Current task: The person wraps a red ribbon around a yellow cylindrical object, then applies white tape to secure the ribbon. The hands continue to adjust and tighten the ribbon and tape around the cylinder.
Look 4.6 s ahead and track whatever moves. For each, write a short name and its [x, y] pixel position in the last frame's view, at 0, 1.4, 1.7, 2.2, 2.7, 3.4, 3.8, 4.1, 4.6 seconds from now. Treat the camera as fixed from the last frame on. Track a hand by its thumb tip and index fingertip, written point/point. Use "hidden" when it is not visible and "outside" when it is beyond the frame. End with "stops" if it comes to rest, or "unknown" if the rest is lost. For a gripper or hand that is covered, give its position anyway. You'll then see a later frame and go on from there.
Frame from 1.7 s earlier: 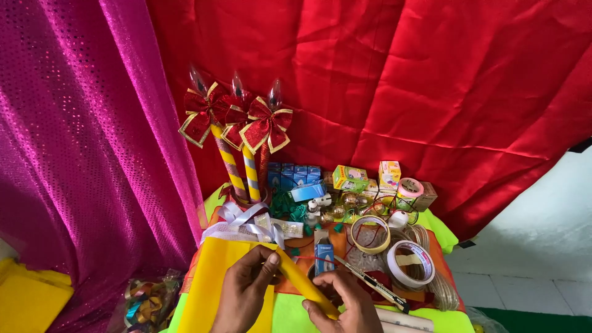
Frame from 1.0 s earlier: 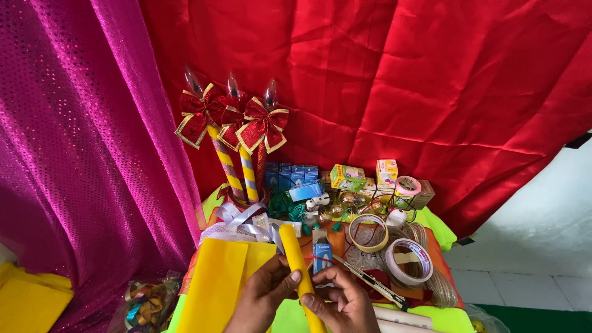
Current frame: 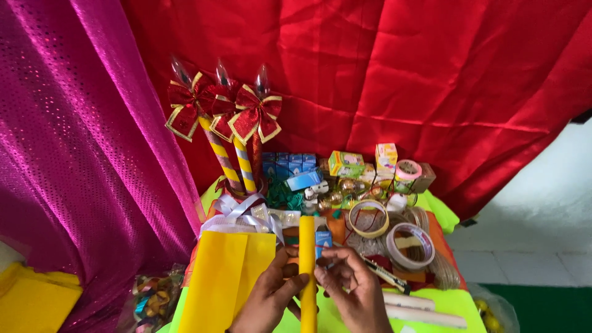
yellow paper-wrapped tube: [308, 282] [299, 268] [300, 288] [301, 300] [293, 303] [293, 277] [304, 259] [317, 260] [280, 248]
dark red ribbon: [403, 280] [403, 280] [403, 280] [403, 280] [403, 280] [403, 280] [403, 280] [396, 277] [384, 272]
left hand: [307, 275]/[309, 258] [300, 259]/[285, 236] [297, 260]/[288, 245] [299, 279]/[299, 258] [297, 275]/[299, 269] [291, 276]/[278, 251] [260, 258]/[259, 251] [278, 274]/[280, 256] [239, 252]/[248, 248]
right hand: [318, 270]/[321, 257] [305, 287]/[305, 273] [308, 284]/[306, 274] [323, 286]/[319, 276] [344, 277]/[343, 269] [319, 309]/[323, 293] [357, 272]/[360, 258] [378, 259]/[380, 247] [344, 284]/[351, 276]

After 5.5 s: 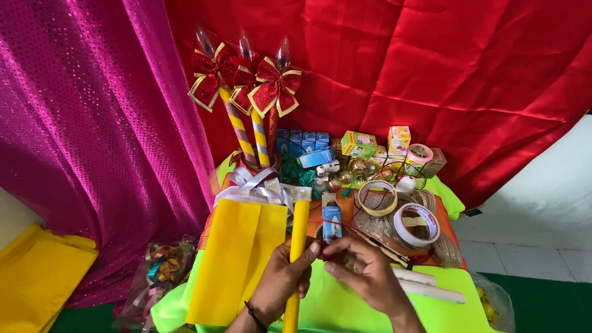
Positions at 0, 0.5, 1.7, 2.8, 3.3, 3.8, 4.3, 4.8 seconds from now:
yellow paper-wrapped tube: [295, 270] [262, 260] [196, 241] [232, 253] [274, 265] [282, 267] [302, 276] [302, 278]
dark red ribbon: [338, 254] [320, 239] [300, 212] [313, 242] [312, 246] [318, 264] [322, 269] [322, 273]
left hand: [318, 246]/[321, 250] [272, 218]/[276, 226] [183, 205]/[172, 207] [252, 217]/[240, 202] [303, 241]/[296, 228] [289, 229]/[307, 227] [309, 246]/[317, 231] [306, 241]/[325, 248]
right hand: [328, 267]/[327, 255] [347, 261]/[347, 250] [418, 222]/[427, 214] [394, 224]/[406, 213] [332, 243]/[326, 235] [326, 251]/[323, 245] [320, 244]/[318, 248] [317, 251]/[319, 256]

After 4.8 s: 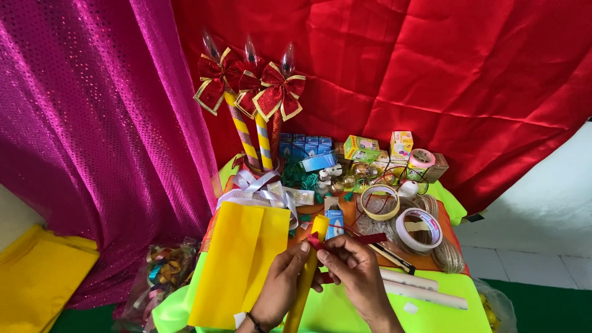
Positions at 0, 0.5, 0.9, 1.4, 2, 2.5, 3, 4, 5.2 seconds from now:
yellow paper-wrapped tube: [305, 280] [301, 282] [301, 280] [302, 279] [301, 280] [303, 273] [302, 274] [301, 272] [293, 278]
dark red ribbon: [326, 276] [325, 278] [326, 281] [324, 282] [323, 282] [325, 278] [323, 278] [319, 277] [315, 263]
left hand: [309, 244]/[329, 251] [320, 252]/[314, 251] [312, 244]/[314, 256] [306, 238]/[316, 251] [305, 240]/[306, 243] [322, 250]/[309, 245] [314, 247]/[310, 239] [314, 245]/[311, 221] [301, 239]/[307, 253]

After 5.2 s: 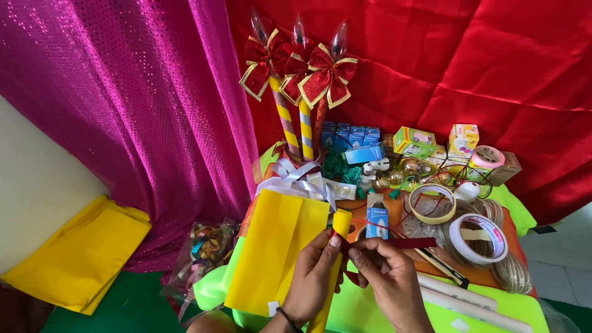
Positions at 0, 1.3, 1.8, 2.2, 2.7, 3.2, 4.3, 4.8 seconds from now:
yellow paper-wrapped tube: [328, 277] [335, 276] [337, 268] [342, 268] [341, 264] [344, 265] [327, 256] [307, 251]
dark red ribbon: [353, 264] [362, 264] [361, 259] [366, 258] [363, 255] [365, 259] [346, 261] [347, 237]
left hand: [340, 237]/[345, 252] [337, 241]/[363, 252] [333, 234]/[327, 229] [338, 231]/[351, 230] [336, 234]/[356, 232] [337, 226]/[356, 252] [320, 215]/[350, 218] [271, 204]/[317, 193]
right hand: [354, 254]/[350, 255] [349, 255]/[343, 255] [349, 247]/[347, 248] [351, 244]/[351, 246] [354, 247]/[357, 246] [367, 243]/[359, 239] [343, 263]/[349, 263] [365, 248]/[366, 252]

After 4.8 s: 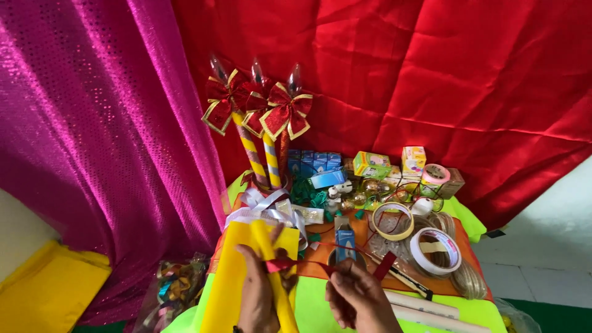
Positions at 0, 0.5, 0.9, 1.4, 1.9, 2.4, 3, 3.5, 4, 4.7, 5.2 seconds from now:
yellow paper-wrapped tube: [277, 285] [271, 276] [337, 324] [306, 298] [292, 293] [266, 290] [292, 294] [300, 300] [312, 305] stops
dark red ribbon: [314, 265] [311, 268] [330, 296] [362, 276] [331, 289] [325, 286] [337, 294] [345, 297] [322, 276] [323, 280] [320, 274]
left hand: [236, 241]/[283, 224] [200, 244]/[238, 256] [336, 307]/[349, 293] [315, 267]/[322, 265] [314, 265]/[317, 252] [275, 248]/[266, 230] [320, 278]/[318, 250] [303, 258]/[319, 260] [320, 273]/[323, 254] [318, 270]/[323, 273] [312, 265]/[318, 284]
right hand: [333, 274]/[335, 279] [338, 277]/[338, 281] [343, 291]/[347, 299] [372, 270]/[368, 272] [330, 293]/[332, 297] [341, 301]/[347, 305] [321, 293]/[316, 277] [339, 279]/[336, 273] [326, 278]/[324, 264] [326, 278]/[324, 262] [322, 279]/[321, 264]

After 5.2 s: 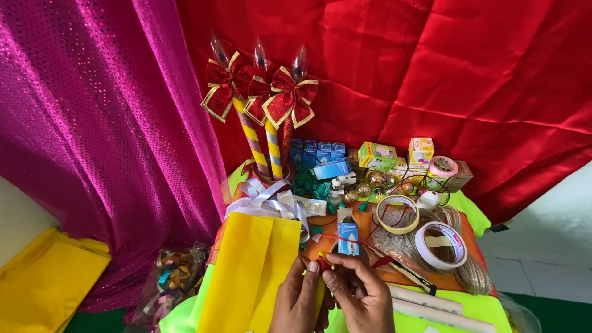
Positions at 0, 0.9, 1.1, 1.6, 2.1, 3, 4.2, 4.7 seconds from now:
yellow paper-wrapped tube: [316, 301] [327, 295] [326, 296] [327, 297] [329, 299] [326, 306] [297, 295] [301, 297]
dark red ribbon: [325, 268] [340, 260] [341, 261] [342, 260] [339, 262] [336, 271] [358, 288] [360, 289]
left hand: [317, 259]/[323, 279] [341, 281]/[323, 260] [341, 282]/[339, 263] [337, 281]/[340, 253] [335, 278]/[336, 252] [336, 280]/[332, 277] [313, 257]/[306, 262] [318, 258]/[309, 263]
right hand: [327, 274]/[326, 258] [344, 270]/[347, 254] [343, 269]/[346, 254] [346, 269]/[348, 251] [345, 270]/[346, 252] [343, 276]/[337, 258] [375, 254]/[373, 243] [398, 245]/[400, 236]

